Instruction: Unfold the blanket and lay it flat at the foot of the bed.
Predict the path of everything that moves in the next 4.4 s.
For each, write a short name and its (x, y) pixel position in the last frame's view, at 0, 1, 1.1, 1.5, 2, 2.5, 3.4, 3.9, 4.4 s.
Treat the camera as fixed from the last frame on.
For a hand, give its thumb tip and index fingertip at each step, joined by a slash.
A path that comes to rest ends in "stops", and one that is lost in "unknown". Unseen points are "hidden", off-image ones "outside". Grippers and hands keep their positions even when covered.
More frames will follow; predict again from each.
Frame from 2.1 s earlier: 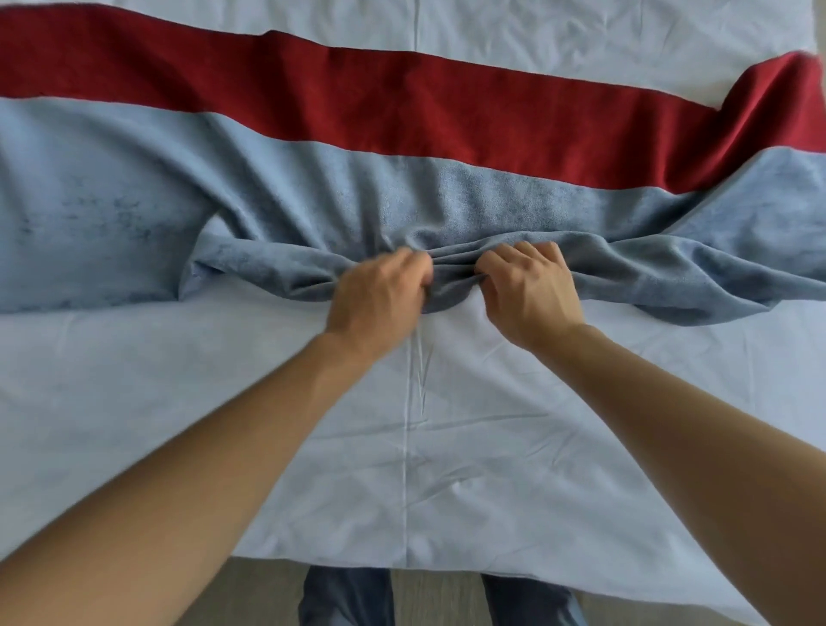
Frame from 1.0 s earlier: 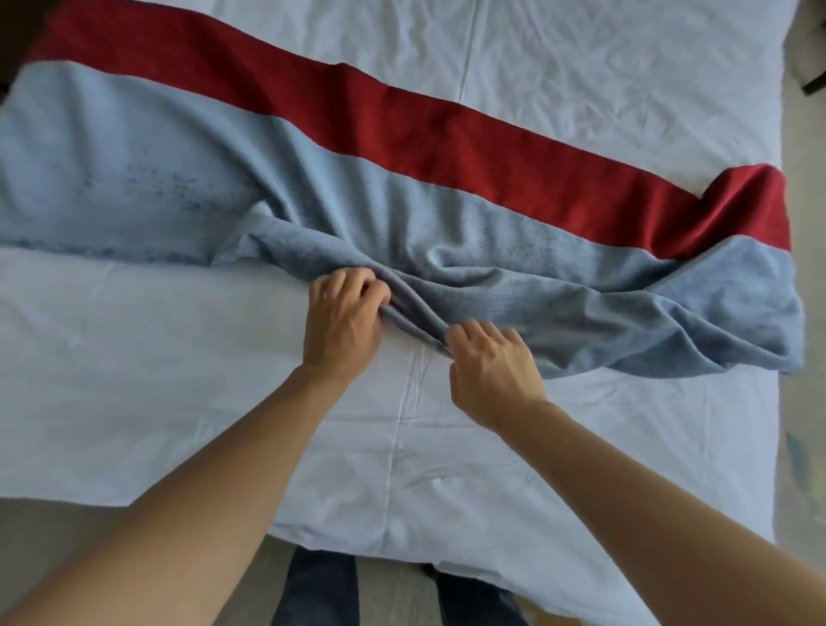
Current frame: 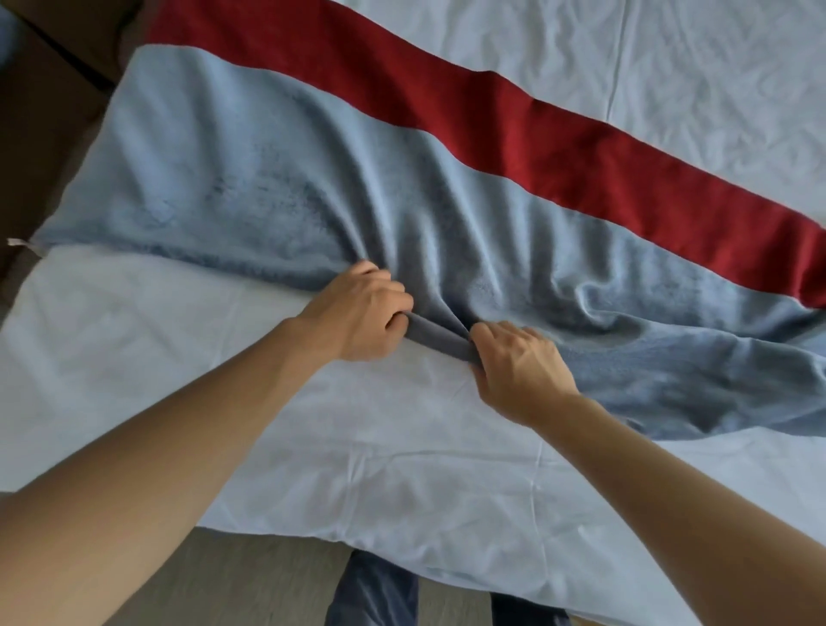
blue-gray blanket with red stripe: (529, 258) (517, 266) (514, 268) (513, 262) (494, 251) (416, 258) (413, 255) (449, 265) (549, 280)
left hand: (403, 318)/(390, 323) (225, 282)/(246, 273) (205, 286)/(221, 282) (144, 269)/(160, 258) (28, 236)/(40, 224) (80, 240)/(110, 236) (27, 250)/(14, 249) (2, 272)/outside (399, 276)/(405, 249)
right hand: (482, 358)/(486, 353) (363, 351)/(363, 348) (356, 363)/(358, 363) (346, 376)/(340, 371) (326, 359)/(318, 355) (188, 289)/(181, 283) (183, 287)/(168, 279) (208, 310)/(191, 303) (438, 362)/(431, 351)

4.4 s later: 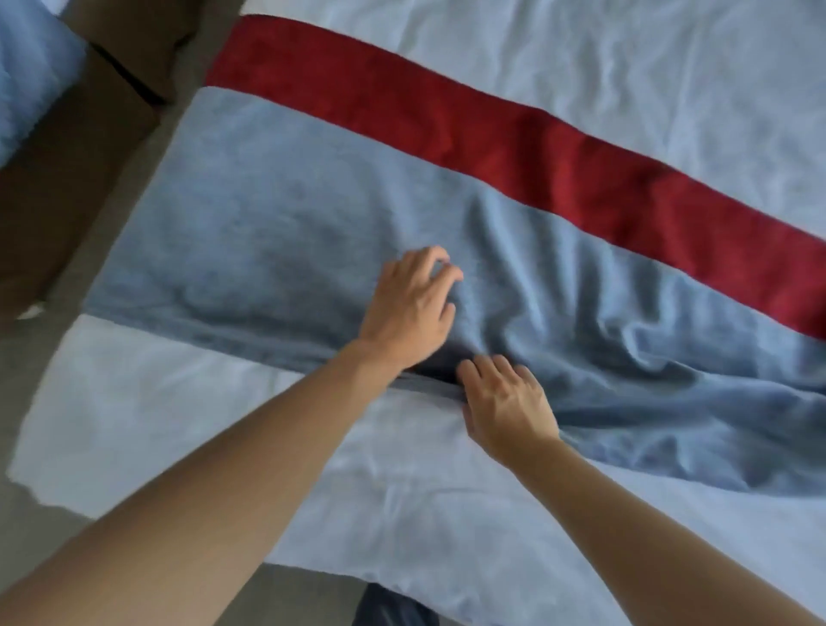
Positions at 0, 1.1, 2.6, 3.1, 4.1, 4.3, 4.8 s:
blue-gray blanket with red stripe: (600, 323) outside outside outside outside outside outside
left hand: (445, 311)/(453, 284) outside outside outside outside outside outside
right hand: (479, 398)/(474, 388) outside outside outside outside outside outside

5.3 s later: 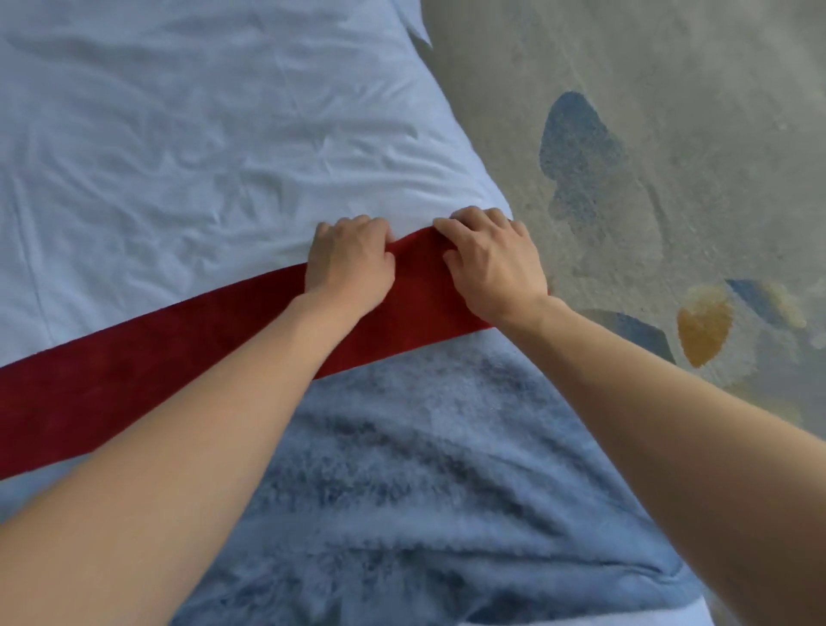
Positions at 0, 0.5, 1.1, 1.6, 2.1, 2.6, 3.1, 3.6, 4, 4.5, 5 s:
blue-gray blanket with red stripe: (32, 490) outside (38, 605) outside outside outside (41, 558) outside (43, 564) outside outside
left hand: (382, 244)/(384, 238) (374, 222)/(371, 201) (434, 554)/(409, 475) outside (288, 560)/(266, 502) outside/(41, 576) (34, 552)/(6, 502) outside outside outside outside
right hand: (453, 252)/(443, 230) (429, 216)/(421, 193) (515, 386)/(541, 330) (492, 515)/(503, 464) (281, 549)/(268, 495) (31, 622)/(31, 561) (141, 510)/(147, 448) outside (23, 453)/(28, 397) outside outside

